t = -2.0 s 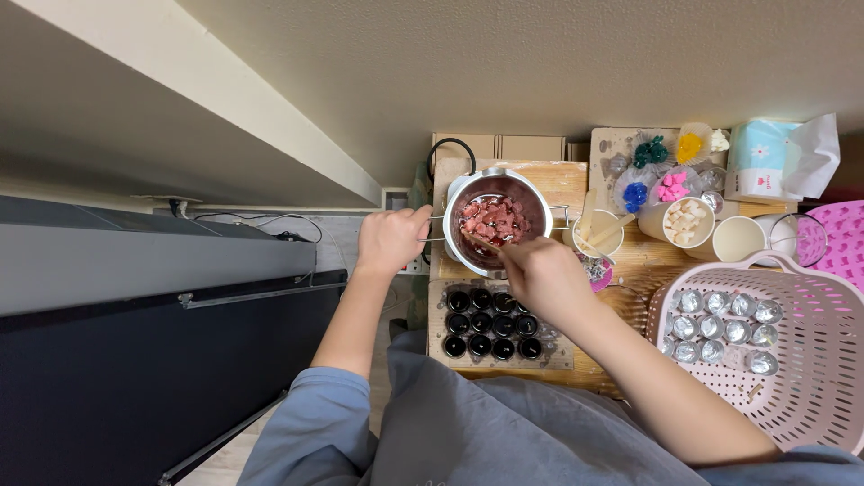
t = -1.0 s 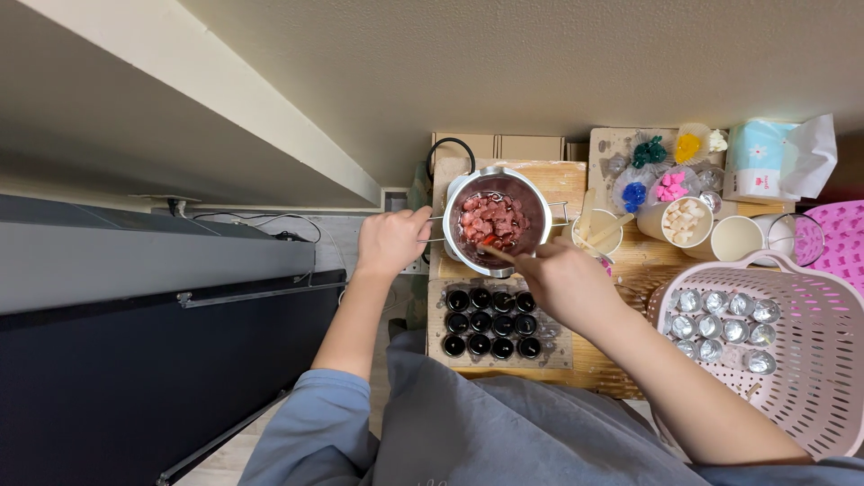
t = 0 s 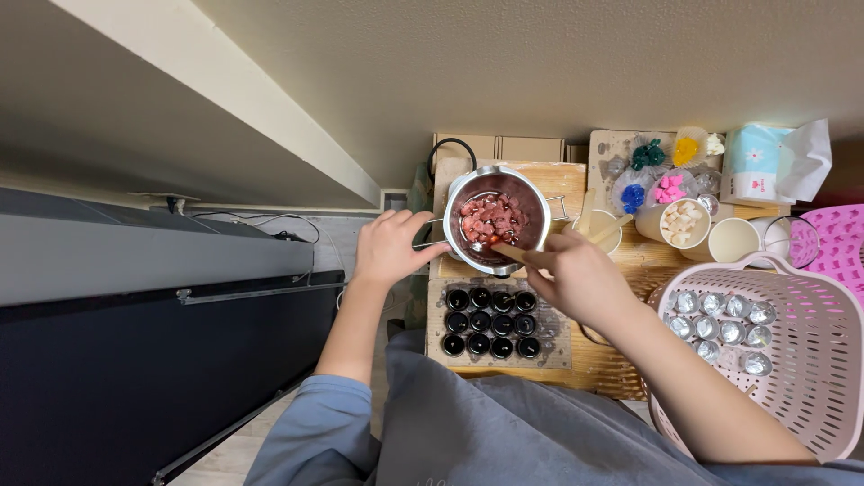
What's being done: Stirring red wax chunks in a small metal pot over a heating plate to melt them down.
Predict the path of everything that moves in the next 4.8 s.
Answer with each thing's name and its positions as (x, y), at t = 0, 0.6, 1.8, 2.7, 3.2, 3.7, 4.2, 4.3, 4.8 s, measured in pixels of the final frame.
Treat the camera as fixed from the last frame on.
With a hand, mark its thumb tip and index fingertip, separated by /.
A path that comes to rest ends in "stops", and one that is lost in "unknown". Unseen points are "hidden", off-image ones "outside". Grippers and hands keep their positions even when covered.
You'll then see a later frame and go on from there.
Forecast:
wooden stirring stick: (513, 254) (536, 230) (528, 218) (522, 245) (508, 250) (501, 243) (519, 242) (513, 258) (508, 239)
left hand: (449, 249)/(427, 216) (447, 249)/(425, 218) (460, 266)/(436, 241) (476, 280)/(457, 273) (477, 280)/(461, 277) (477, 280)/(464, 278) stops
right hand: (533, 271)/(530, 257) (558, 245)/(558, 240) (551, 239)/(556, 240) (541, 250)/(540, 245) (529, 255)/(526, 247) (520, 254)/(518, 250) (543, 252)/(541, 247) (533, 262)/(532, 255) (534, 251)/(531, 245)

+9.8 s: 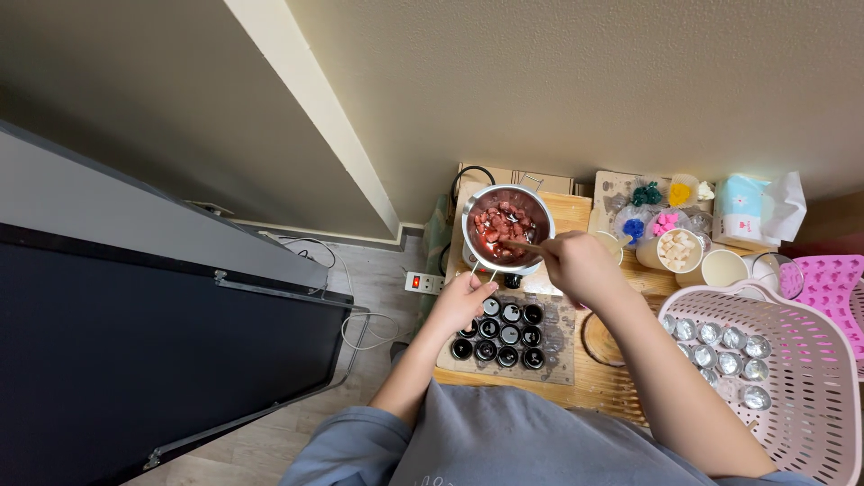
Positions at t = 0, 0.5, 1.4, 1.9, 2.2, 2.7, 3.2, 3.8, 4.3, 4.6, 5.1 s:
wooden stirring stick: (527, 247) (526, 227) (537, 226) (513, 222) (515, 217) (509, 221) (515, 214) (514, 221) (518, 214) (521, 213) (515, 224)
right hand: (544, 256)/(543, 254) (544, 244)/(539, 240) (558, 245)/(558, 249) (536, 244)/(534, 239) (536, 241)/(532, 233) (536, 244)/(531, 233) (537, 238)/(534, 230) (536, 239)/(530, 229) (537, 235)/(534, 227) (538, 236)/(538, 230) (535, 241)/(535, 239)

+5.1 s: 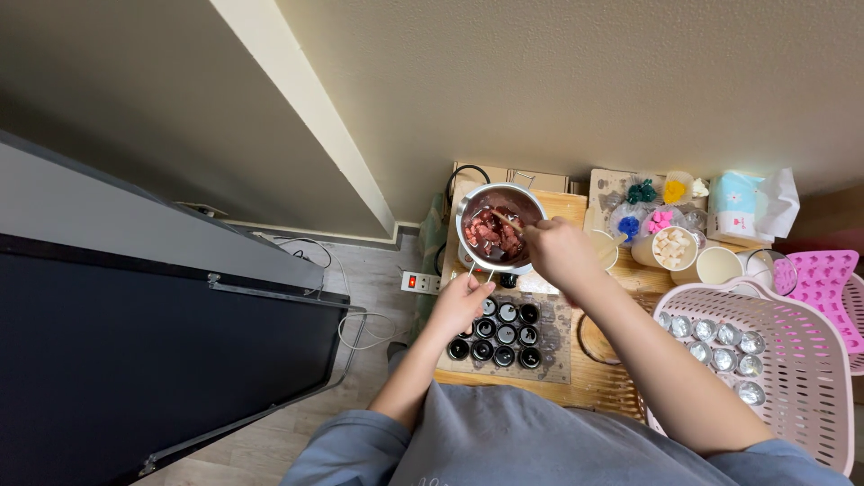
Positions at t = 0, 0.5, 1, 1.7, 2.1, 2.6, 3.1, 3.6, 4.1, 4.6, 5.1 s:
wooden stirring stick: (510, 223) (520, 218) (513, 225) (522, 227) (526, 227) (525, 230) (527, 233) (517, 224) (522, 221) (515, 228) (515, 220)
left hand: (492, 284)/(477, 297) (500, 293)/(487, 303) (506, 292)/(497, 304) stops
right hand: (530, 239)/(531, 237) (535, 241)/(536, 239) (532, 243)/(536, 246) (536, 246)/(540, 249) (540, 246)/(545, 250) (546, 252)/(548, 253) (545, 248)/(550, 253) (534, 246)/(539, 250) (538, 244)/(540, 246) (532, 247)/(536, 248) (530, 241)/(536, 245)

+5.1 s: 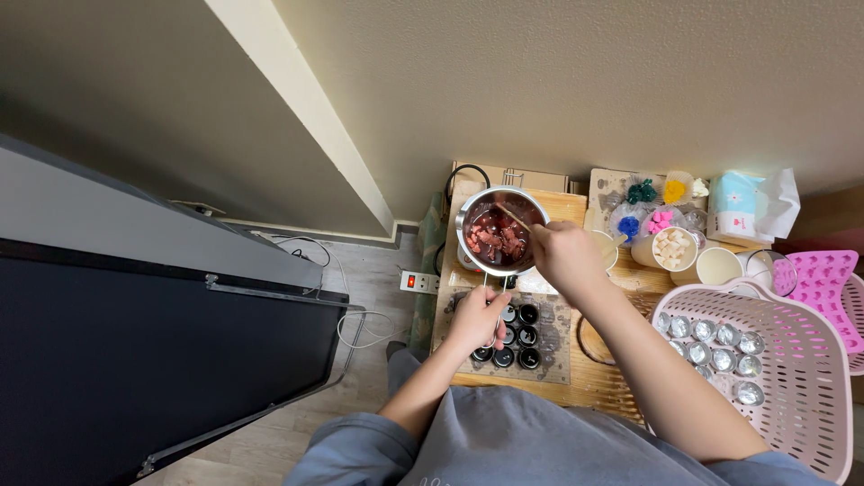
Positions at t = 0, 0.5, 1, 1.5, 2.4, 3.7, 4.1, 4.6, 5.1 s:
wooden stirring stick: (516, 217) (510, 221) (512, 221) (512, 222) (522, 212) (514, 236) (513, 231) (513, 230) (520, 236)
left hand: (508, 294)/(500, 304) (507, 293)/(497, 305) (508, 294)/(497, 305) (505, 294)/(495, 306) (466, 269)/(447, 274) (465, 273)/(446, 283) stops
right hand: (531, 239)/(536, 243) (531, 242)/(533, 241) (530, 239)/(528, 231) (533, 240)/(533, 238) (565, 224)/(552, 210) (546, 229)/(523, 221) (545, 226)/(524, 219) (541, 227)/(529, 217) (540, 231)/(537, 220)

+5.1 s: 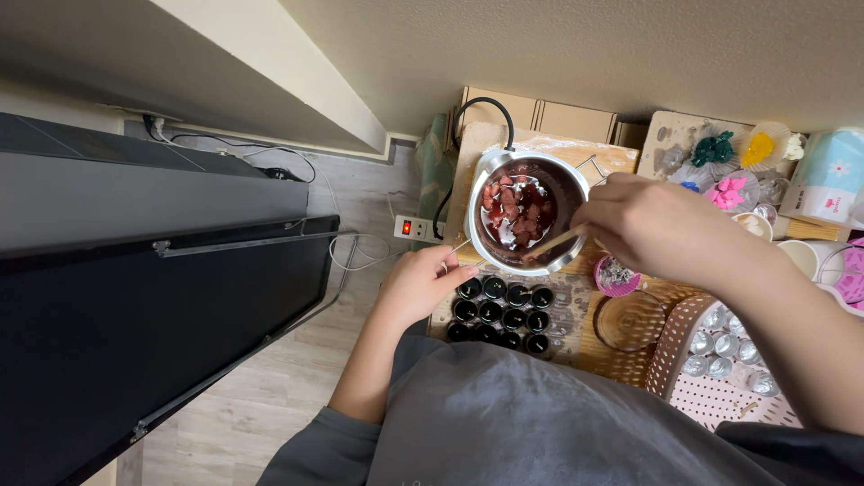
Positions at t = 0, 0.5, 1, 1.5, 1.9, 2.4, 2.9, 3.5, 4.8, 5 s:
wooden stirring stick: (555, 242) (539, 237) (545, 242) (543, 247) (537, 243) (536, 234) (537, 249) (525, 240) (520, 246) (517, 237)
right hand: (585, 239)/(581, 223) (580, 243)/(576, 228) (588, 247)/(581, 230) (578, 249)/(575, 236) (574, 247)/(573, 234) (573, 237)/(576, 228) (578, 246)/(577, 236) (561, 249)/(563, 238) (556, 250)/(558, 248) (546, 250)/(548, 244)

